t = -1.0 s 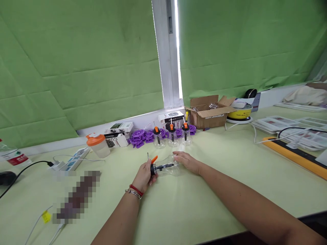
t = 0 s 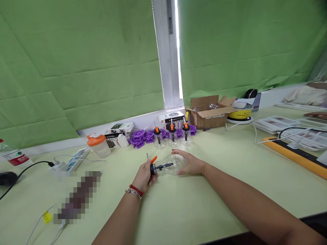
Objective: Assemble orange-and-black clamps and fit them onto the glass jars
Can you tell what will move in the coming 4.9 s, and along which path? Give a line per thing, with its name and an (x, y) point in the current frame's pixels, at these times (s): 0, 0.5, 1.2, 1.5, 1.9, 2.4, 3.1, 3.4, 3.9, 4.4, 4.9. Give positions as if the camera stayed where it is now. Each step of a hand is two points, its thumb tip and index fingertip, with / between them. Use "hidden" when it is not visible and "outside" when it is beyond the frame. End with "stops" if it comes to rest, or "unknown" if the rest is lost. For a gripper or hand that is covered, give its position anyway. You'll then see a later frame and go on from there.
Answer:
right hand: (179, 175)/(172, 154) (175, 159)/(174, 163) (179, 174)/(172, 153) (177, 170)/(172, 155) (175, 157)/(172, 162) (180, 175)/(173, 153) (175, 162)/(172, 158) (178, 177)/(170, 151) (176, 175)/(170, 154) (177, 175)/(170, 154) (178, 169)/(167, 154)

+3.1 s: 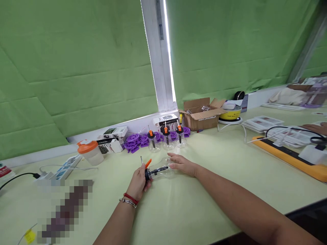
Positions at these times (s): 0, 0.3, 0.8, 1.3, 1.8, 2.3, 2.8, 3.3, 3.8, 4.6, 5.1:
orange-and-black pump top: (149, 174) (149, 174) (150, 174) (150, 173) (150, 170) (171, 142) (195, 130) stops
clear glass jar: (165, 168) (164, 169) (165, 169) (165, 168) (164, 167) (177, 150) (195, 142) stops
left hand: (146, 163)/(151, 172) (146, 163)/(152, 171) (147, 163)/(153, 172) (146, 163)/(151, 170) (146, 163)/(149, 169) (140, 162)/(142, 164) (137, 162)/(138, 164) (137, 163)/(138, 164) (138, 162)/(139, 164) (132, 163)/(125, 157) (144, 171)/(137, 165)
right hand: (170, 166)/(167, 161) (173, 181)/(165, 155) (171, 179)/(165, 158) (172, 179)/(165, 158) (174, 173)/(162, 158) (175, 156)/(179, 141) (194, 148)/(196, 137) unknown

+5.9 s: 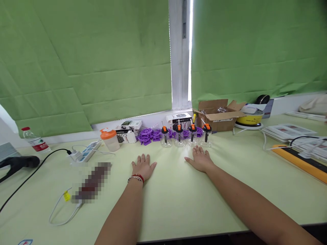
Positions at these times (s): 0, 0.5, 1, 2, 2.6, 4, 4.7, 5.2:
orange-and-black pump top: (165, 131) (165, 131) (162, 136) (153, 153) (152, 160) (155, 161) (152, 162) (151, 167)
clear glass jar: (166, 142) (166, 142) (166, 147) (168, 163) (167, 159) (171, 163) (202, 133) (224, 139)
left hand: (155, 161)/(149, 155) (150, 156)/(143, 148) (153, 156)/(147, 147) (155, 153)/(156, 150) (150, 150)/(152, 160) (153, 151)/(153, 160) (148, 152)/(150, 160) (148, 157)/(146, 165)
right hand: (186, 157)/(194, 148) (174, 148)/(175, 138) unknown

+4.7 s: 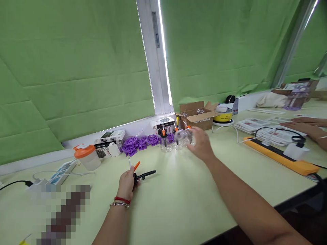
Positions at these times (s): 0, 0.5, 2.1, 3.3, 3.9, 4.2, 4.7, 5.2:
clear glass jar: (185, 137) (206, 139) stops
orange-and-black pump top: (163, 134) (163, 134) (144, 172) (138, 173) (132, 171) (138, 169) (140, 175) (141, 175)
clear glass jar: (166, 146) (166, 146) (158, 171) (154, 169) (160, 159) (194, 140) (199, 145) (196, 144)
left hand: (134, 165)/(137, 174) (135, 170)/(134, 181) unknown
right hand: (189, 143)/(189, 131) (200, 146)/(211, 138) (159, 164)/(161, 166) (158, 174)/(156, 157) (170, 163)/(164, 161) (190, 147)/(199, 137) (196, 152)/(204, 147) (178, 145)/(181, 132)

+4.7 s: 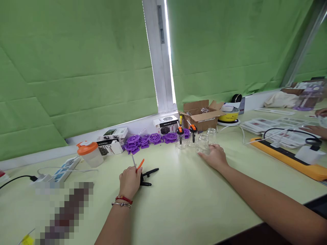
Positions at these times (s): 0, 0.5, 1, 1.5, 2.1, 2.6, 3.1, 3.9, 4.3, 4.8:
orange-and-black pump top: (180, 131) (180, 131) (178, 135) (149, 172) (149, 174) (147, 174) (147, 174) (139, 171) (143, 171) (144, 171)
clear glass jar: (181, 143) (181, 143) (177, 146) (162, 171) (165, 169) (165, 170) (167, 170) (177, 150) (181, 145) (184, 141)
left hand: (140, 167)/(138, 174) (139, 167)/(137, 174) (136, 165)/(133, 168) (152, 166)/(147, 157) (148, 164)/(151, 164) (145, 164)/(148, 162) (146, 165)/(148, 162) (135, 164)/(137, 165) (139, 168)/(141, 171) (138, 169)/(140, 170)
right hand: (200, 152)/(208, 146) (182, 145)/(185, 131) (174, 146)/(180, 140) (167, 178)/(163, 167) (167, 175)/(165, 164) (170, 176)/(164, 159) (168, 178)/(163, 158) (179, 156)/(178, 146) (180, 150)/(186, 140) (186, 142)/(189, 127)

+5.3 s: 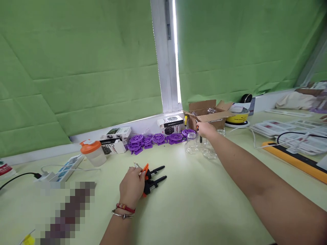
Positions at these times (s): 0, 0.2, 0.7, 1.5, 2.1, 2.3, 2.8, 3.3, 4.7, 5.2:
orange-and-black pump top: (199, 127) (197, 125) (180, 141) (153, 175) (153, 176) (151, 175) (149, 177) (152, 175) hidden (150, 174)
clear glass jar: (201, 140) (200, 138) (189, 144) (173, 174) (169, 172) (170, 171) (170, 173) (167, 172) (188, 148) (197, 145)
orange-and-black pump top: (148, 174) (148, 174) (157, 170) hidden hidden hidden hidden hidden hidden hidden
left hand: (143, 172)/(144, 174) (143, 171)/(143, 171) (161, 176)/(153, 160) (158, 171)/(156, 174) (149, 163)/(151, 173) (147, 163)/(149, 173) (145, 164)/(150, 172) (146, 164)/(151, 171) unknown
right hand: (197, 131)/(197, 129) (198, 129)/(196, 126) (181, 146)/(175, 132) (177, 161)/(174, 170) (178, 170)/(171, 158) (177, 184)/(171, 158) (175, 188)/(170, 163) (176, 184)/(166, 179) (189, 155)/(193, 148) (188, 159)/(184, 152)

